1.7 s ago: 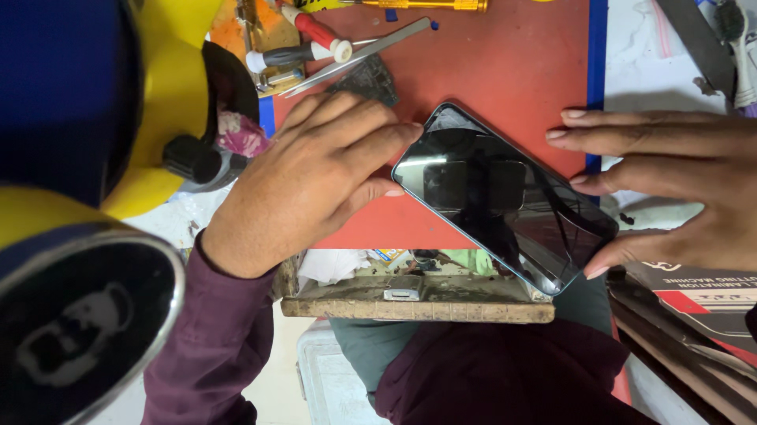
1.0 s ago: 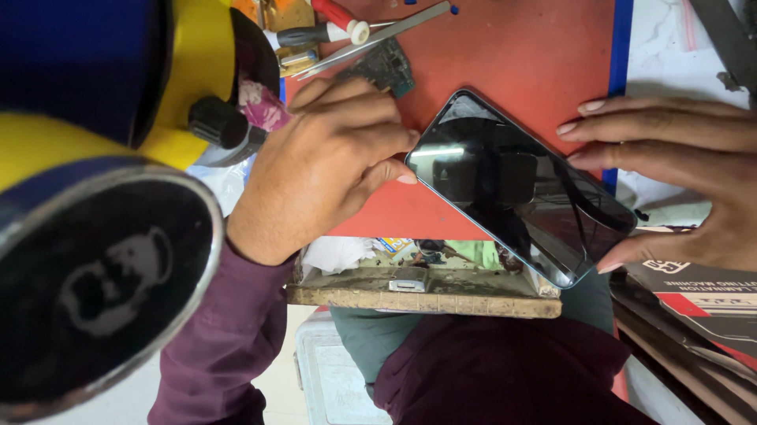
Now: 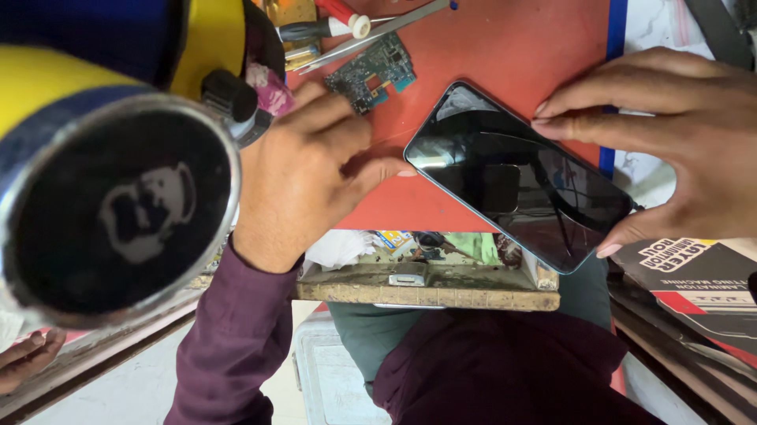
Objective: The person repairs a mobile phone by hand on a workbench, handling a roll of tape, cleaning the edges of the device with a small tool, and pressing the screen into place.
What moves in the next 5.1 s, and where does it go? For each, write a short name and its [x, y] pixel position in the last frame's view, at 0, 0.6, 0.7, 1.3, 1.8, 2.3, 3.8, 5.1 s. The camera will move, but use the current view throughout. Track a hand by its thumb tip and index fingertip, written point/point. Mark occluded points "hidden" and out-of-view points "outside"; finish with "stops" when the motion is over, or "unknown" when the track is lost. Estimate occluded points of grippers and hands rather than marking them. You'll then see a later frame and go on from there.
black smartphone with teal frame: [518, 177] [517, 171] [516, 172] [517, 177] [517, 176] [516, 172] [500, 178] [492, 180]
left hand: [410, 174]/[357, 150] [412, 171]/[402, 118] [410, 170]/[406, 122] [414, 174]/[397, 142] [415, 170]/[364, 153] [412, 163]/[358, 159] [402, 169]/[402, 118] [465, 206]/[424, 79]
right hand: [615, 246]/[546, 126] [601, 240]/[570, 150] [602, 239]/[574, 151] [603, 245]/[571, 154] [606, 246]/[557, 135] [603, 242]/[554, 127] [577, 257]/[547, 149] [560, 66]/[582, 59]

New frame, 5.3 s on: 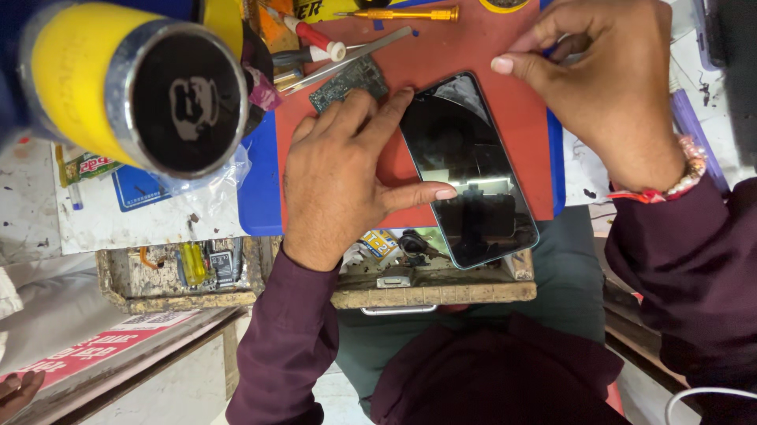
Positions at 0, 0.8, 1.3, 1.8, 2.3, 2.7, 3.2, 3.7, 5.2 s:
left hand: [449, 197]/[404, 88] [452, 192]/[399, 85] [395, 145]/[397, 94] [399, 138]/[404, 86] [405, 153]/[418, 78] [422, 175]/[421, 76] [426, 181]/[431, 76] [424, 179]/[428, 77] [402, 131]/[379, 110]
right hand: [507, 63]/[529, 54] [537, 238]/[527, 123] [537, 250]/[523, 136] [548, 240]/[532, 151] [546, 235]/[533, 159] [558, 158]/[560, 116] [545, 43]/[554, 44] [560, 44]/[564, 28] [521, 134]/[479, 63]

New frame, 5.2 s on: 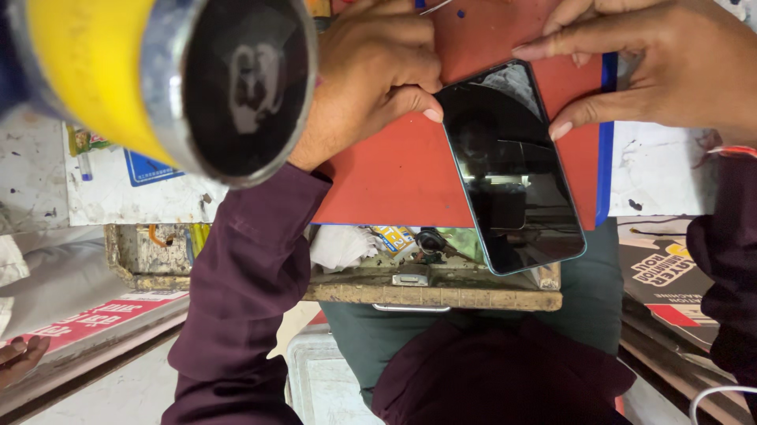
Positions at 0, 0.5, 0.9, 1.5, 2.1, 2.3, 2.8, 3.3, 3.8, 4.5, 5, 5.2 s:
black smartphone with teal frame: [510, 166] [514, 166] [513, 164] [513, 162] [510, 160] [510, 160] [511, 161] [514, 157] [514, 157] [519, 177] [524, 179] [527, 177]
left hand: [436, 119]/[413, 94] [436, 123]/[399, 97] [432, 135]/[396, 104] [442, 135]/[383, 101] [443, 132]/[380, 96] [443, 133]/[377, 96] [442, 133]/[374, 102] [442, 129]/[377, 102] [471, 268]/[428, 85] [447, 282]/[480, 85] [439, 276]/[492, 83] [438, 276]/[502, 78]
right hand: [561, 132]/[525, 51] [564, 132]/[525, 53] [571, 144]/[527, 47] [577, 156]/[521, 43] [570, 158]/[506, 38] [568, 154]/[506, 37] [568, 154]/[503, 43] [567, 151]/[506, 41] [575, 162]/[542, 40] [587, 155]/[584, 84] [592, 149]/[618, 71] [593, 146]/[657, 81]

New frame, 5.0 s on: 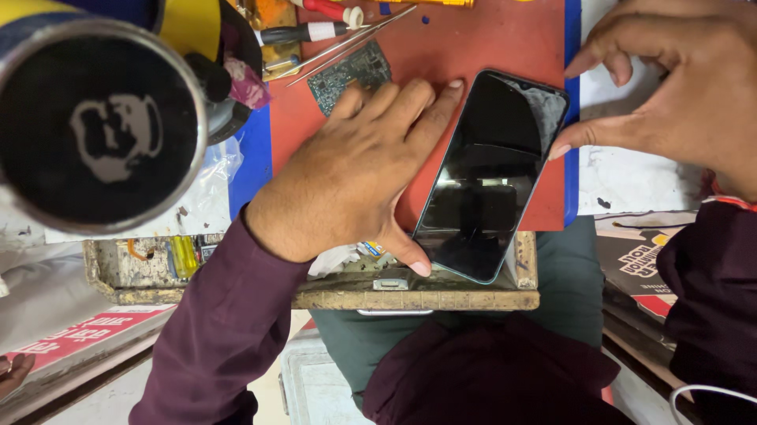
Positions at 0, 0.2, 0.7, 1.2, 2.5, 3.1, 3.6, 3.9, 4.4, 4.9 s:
black smartphone with teal frame: [491, 177] [494, 175] [494, 175] [489, 172] [479, 160] stops
left hand: [412, 277]/[450, 84] [410, 278]/[459, 78] [414, 270]/[464, 79] [410, 266]/[448, 100] [382, 242]/[437, 87] [384, 226]/[447, 106] [381, 228]/[443, 95] [386, 225]/[457, 87] [382, 226]/[433, 129] [387, 222]/[455, 89]
right hand: [558, 144]/[578, 67] [560, 142]/[617, 75] [565, 149]/[606, 57] [559, 141]/[577, 53] [558, 141]/[565, 66] [560, 140]/[574, 62] [555, 134]/[582, 64] [557, 137]/[597, 63] [556, 138]/[562, 69] [564, 127]/[608, 73]

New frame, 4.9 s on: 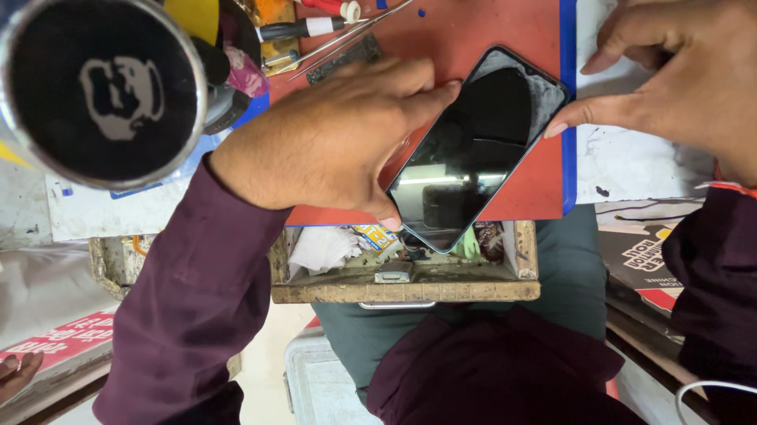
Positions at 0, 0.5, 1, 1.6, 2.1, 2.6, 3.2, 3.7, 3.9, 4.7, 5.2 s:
black smartphone with teal frame: [478, 149] [473, 151] [470, 149] [468, 151] [469, 146] [469, 143] [462, 138] [461, 141] [459, 142] [460, 143] [453, 145]
left hand: [387, 215]/[450, 82] [382, 221]/[422, 125] [385, 222]/[447, 82] [383, 230]/[418, 123] [381, 227]/[438, 79] [380, 226]/[442, 72] [381, 214]/[421, 100] [383, 224]/[408, 122] [381, 228]/[407, 120] [382, 229]/[417, 92] [389, 234]/[406, 110]
right hand: [560, 119]/[601, 65] [547, 126]/[559, 66] [556, 116]/[602, 78] [543, 122]/[568, 69] [549, 116]/[598, 89] [558, 97]/[611, 101] [546, 108]/[583, 71] [534, 110]/[558, 61] [540, 106]/[568, 68] [557, 87]/[576, 60] [670, 30]/[654, 64]

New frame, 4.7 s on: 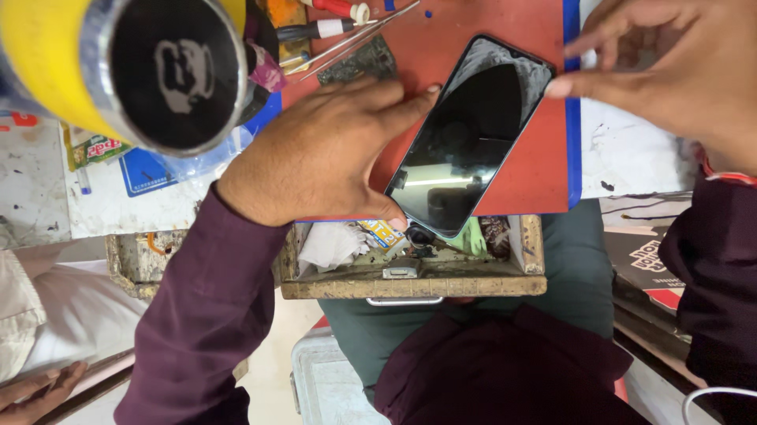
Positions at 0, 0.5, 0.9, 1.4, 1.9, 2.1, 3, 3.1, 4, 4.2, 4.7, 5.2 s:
black smartphone with teal frame: [470, 137] [463, 139] [461, 140] [459, 140] [457, 143] [458, 145] [480, 147] [480, 147] [481, 149] [481, 150] stops
left hand: [393, 222]/[427, 87] [399, 227]/[417, 105] [404, 229]/[415, 106] [406, 230]/[414, 104] [419, 239]/[413, 111] [440, 252]/[405, 127] [395, 176]/[375, 120] [402, 175]/[370, 118] [387, 116]/[376, 93] [378, 105]/[367, 86] [383, 119]/[373, 100] [412, 139]/[413, 100]
right hand: [565, 82]/[584, 55] [678, 25]/[662, 59] outside [528, 94]/[532, 47] [505, 135]/[535, 59] [489, 170]/[532, 54] [452, 189]/[521, 62] [449, 188]/[522, 62] [449, 188]/[520, 58] [452, 187]/[517, 55] [466, 196]/[514, 62] [542, 108]/[528, 49]

